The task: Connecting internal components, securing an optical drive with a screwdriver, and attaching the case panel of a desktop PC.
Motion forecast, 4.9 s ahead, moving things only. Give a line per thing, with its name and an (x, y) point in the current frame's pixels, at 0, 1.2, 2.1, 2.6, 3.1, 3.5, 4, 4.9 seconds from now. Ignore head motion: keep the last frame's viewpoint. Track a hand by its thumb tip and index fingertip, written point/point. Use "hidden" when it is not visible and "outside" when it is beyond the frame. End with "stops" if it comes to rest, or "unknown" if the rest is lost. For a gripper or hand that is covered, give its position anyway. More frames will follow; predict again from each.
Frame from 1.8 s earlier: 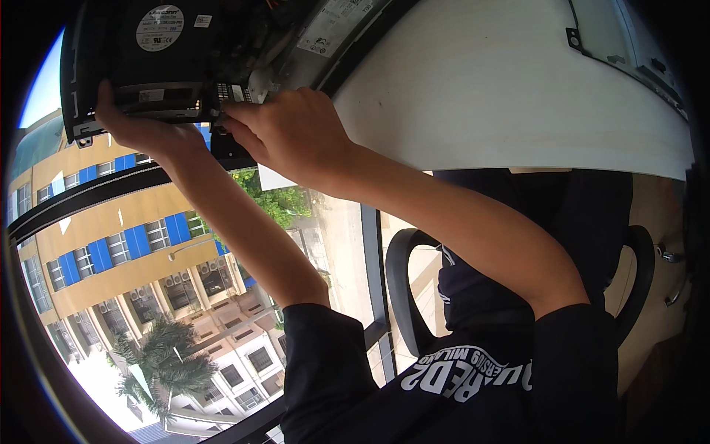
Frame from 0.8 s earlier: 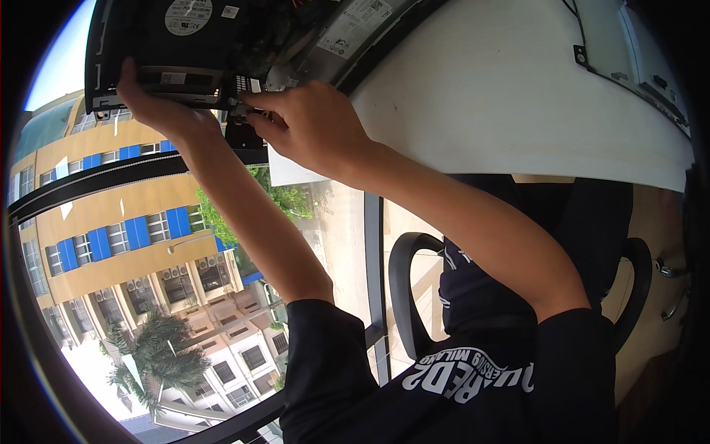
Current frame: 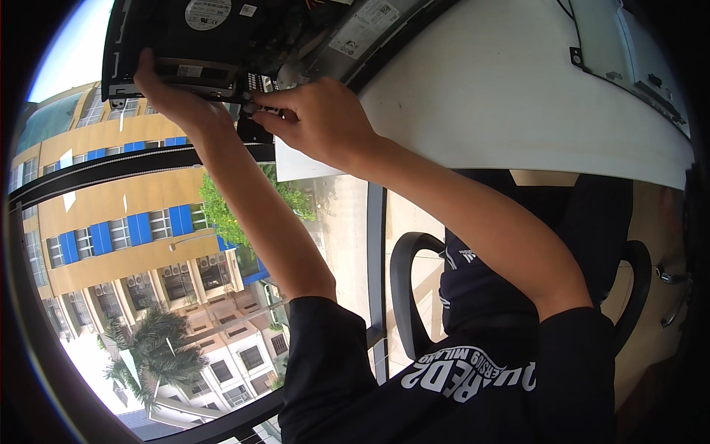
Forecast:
right hand: (258, 118)/(256, 100) (263, 122)/(260, 105) (258, 116)/(258, 104) (254, 117)/(259, 111) (263, 117)/(275, 115) (263, 122)/(274, 119) (257, 121)/(267, 116) (257, 118)/(259, 110)

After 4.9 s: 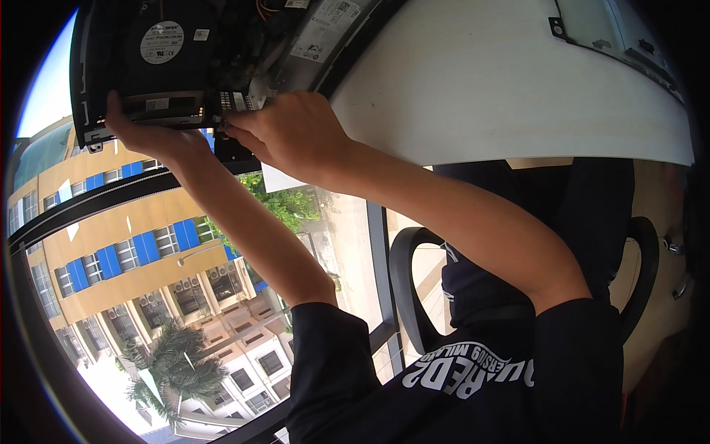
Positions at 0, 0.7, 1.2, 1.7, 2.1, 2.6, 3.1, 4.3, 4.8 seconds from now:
right hand: (236, 135)/(237, 126) (237, 134)/(243, 126) (232, 131)/(233, 121) (233, 128)/(235, 118) (237, 128)/(238, 117) (251, 129)/(239, 113) (274, 146)/(248, 110) (271, 134)/(271, 129) (248, 122)/(246, 106)

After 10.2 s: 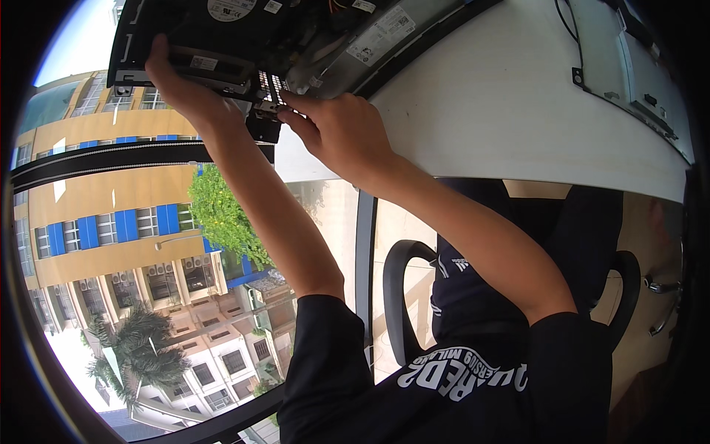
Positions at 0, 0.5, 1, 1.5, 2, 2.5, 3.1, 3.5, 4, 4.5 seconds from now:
black hinged slot retention latch: (264, 130) (264, 130) (264, 130) (264, 130) (264, 130) (264, 130) (277, 128) (278, 114) (293, 108) (277, 108)
left hand: (156, 48)/(169, 25) (156, 48)/(167, 25) (159, 45)/(173, 23) (158, 46)/(175, 24) (158, 48)/(176, 27) (158, 51)/(175, 31) (157, 50)/(174, 28) (154, 51)/(174, 29) (163, 51)/(182, 27) (157, 88)/(160, 68)
right hand: (289, 116)/(285, 104) (293, 114)/(289, 105) (291, 118)/(288, 100) (294, 130)/(287, 95) (301, 139)/(287, 95) (288, 155)/(295, 97) (298, 149)/(311, 103) (305, 121)/(317, 85) (314, 104)/(326, 73) (417, 120)/(428, 116)

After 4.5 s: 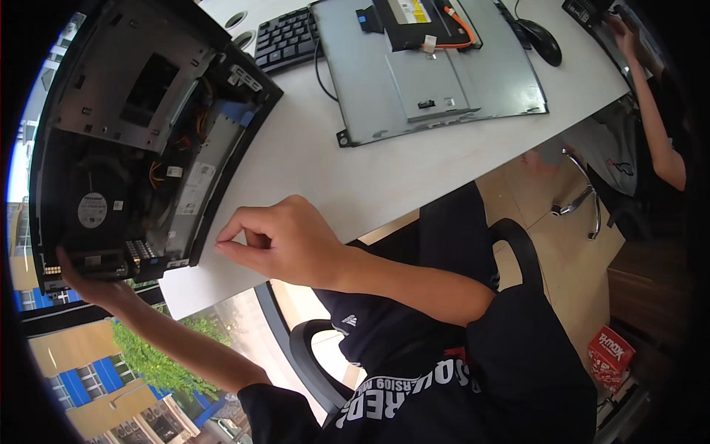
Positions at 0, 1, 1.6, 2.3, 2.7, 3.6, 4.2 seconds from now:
orange SATA cable: (466, 37) (455, 18) (197, 216) (137, 194) (136, 196) stops
left hand: (63, 262)/(59, 239) (59, 238)/(63, 217) (52, 213)/(66, 195) (59, 199)/(73, 183) (58, 201)/(74, 181) (58, 212)/(75, 188) (54, 227)/(68, 199)
right hand: (230, 250)/(237, 243) (459, 35)/(452, 25) (191, 209)/(180, 209) (128, 197)/(136, 190) (126, 196)/(134, 190) (129, 201)/(137, 195) (130, 202)/(140, 198)

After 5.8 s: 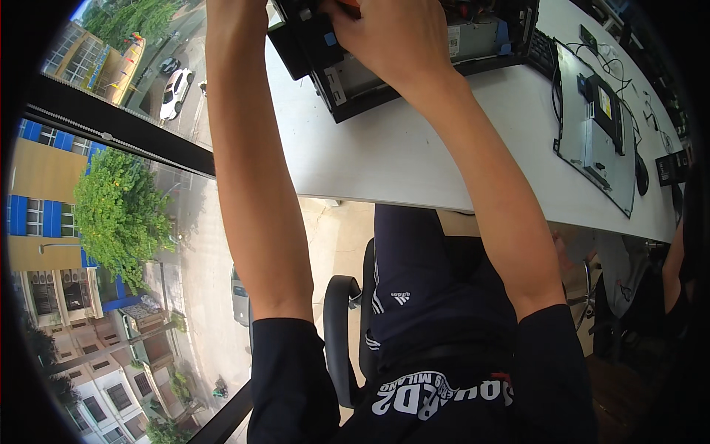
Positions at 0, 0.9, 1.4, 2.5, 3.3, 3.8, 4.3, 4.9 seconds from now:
orange SATA cable: (349, 3) outside outside (505, 114) (497, 116) (379, 1) outside outside
right hand: outside outside outside (510, 80)/(492, 83) (491, 115)/(494, 115) outside/(372, 2) outside outside

